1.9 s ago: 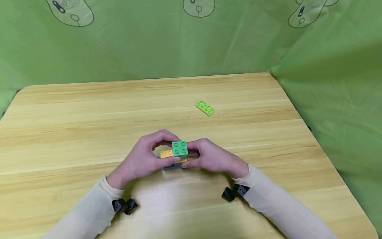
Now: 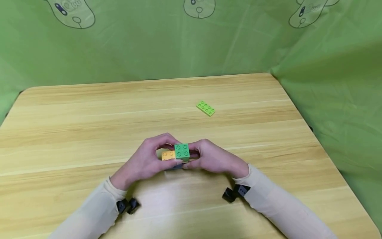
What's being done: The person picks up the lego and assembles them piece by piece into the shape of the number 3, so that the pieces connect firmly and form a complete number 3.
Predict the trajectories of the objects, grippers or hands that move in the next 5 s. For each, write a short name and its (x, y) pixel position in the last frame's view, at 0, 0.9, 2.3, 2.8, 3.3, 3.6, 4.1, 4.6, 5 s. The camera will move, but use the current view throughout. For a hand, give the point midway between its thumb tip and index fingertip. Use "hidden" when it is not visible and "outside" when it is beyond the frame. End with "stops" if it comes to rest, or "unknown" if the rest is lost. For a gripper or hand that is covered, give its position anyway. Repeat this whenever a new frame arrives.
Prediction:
left hand: (191, 155) (191, 156) (188, 152) (184, 121) (193, 108) (199, 106) (204, 102) (210, 102) (213, 105)

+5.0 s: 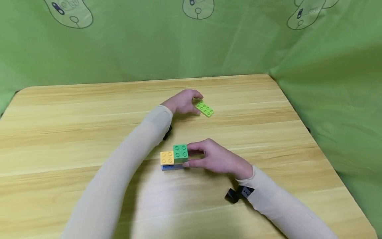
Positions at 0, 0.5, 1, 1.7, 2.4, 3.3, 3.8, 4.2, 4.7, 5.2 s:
lime green flat lego plate: (204, 109) (205, 110) (206, 111) (194, 109) (187, 112) (174, 114) (170, 118) (167, 121) (164, 125) (162, 125)
left hand: (211, 106) (213, 109) (212, 110) (202, 110) (193, 113) (181, 115) (177, 119) (174, 122) (171, 125) (169, 126)

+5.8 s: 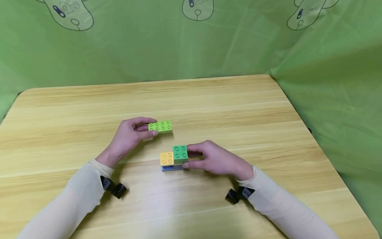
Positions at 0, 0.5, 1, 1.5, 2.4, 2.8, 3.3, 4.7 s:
lime green flat lego plate: (160, 127) (159, 127) (158, 131) (160, 135) (165, 142) (167, 145) (171, 148) (173, 152)
left hand: (166, 128) (165, 129) (164, 132) (165, 137) (170, 144) (171, 147) (176, 150) (179, 154)

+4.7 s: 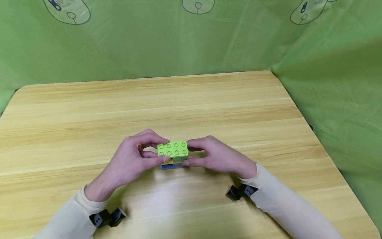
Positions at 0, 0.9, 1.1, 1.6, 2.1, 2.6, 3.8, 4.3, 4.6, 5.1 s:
green square lego brick: (180, 159) (180, 159) (180, 159) (180, 159) (180, 159) (180, 159) (176, 160) (175, 143) (176, 132) (174, 123)
lime green flat lego plate: (173, 149) (172, 150) (172, 149) (171, 149) (171, 150) (172, 150) (171, 149) (171, 129) (171, 118) (171, 112)
yellow and blue lego stack: (172, 165) (172, 164) (172, 164) (172, 164) (172, 164) (172, 164) (171, 163) (172, 157) (173, 150) (173, 143)
left hand: (179, 151) (179, 151) (179, 151) (178, 151) (178, 151) (178, 152) (173, 160) (172, 146) (173, 136) (172, 131)
right hand: (189, 158) (189, 150) (188, 150) (187, 150) (187, 150) (187, 150) (189, 147) (191, 128) (191, 118) (191, 113)

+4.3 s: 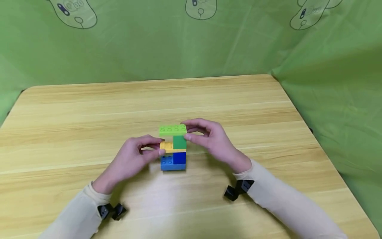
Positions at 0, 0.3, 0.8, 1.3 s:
green square lego brick: (180, 142) (180, 131) (179, 123) (180, 118)
lime green flat lego plate: (173, 130) (173, 119) (173, 114) (174, 110)
yellow and blue lego stack: (174, 158) (175, 151) (175, 144) (176, 137)
left hand: (175, 147) (175, 137) (175, 132) (176, 126)
right hand: (193, 130) (193, 120) (193, 115) (194, 112)

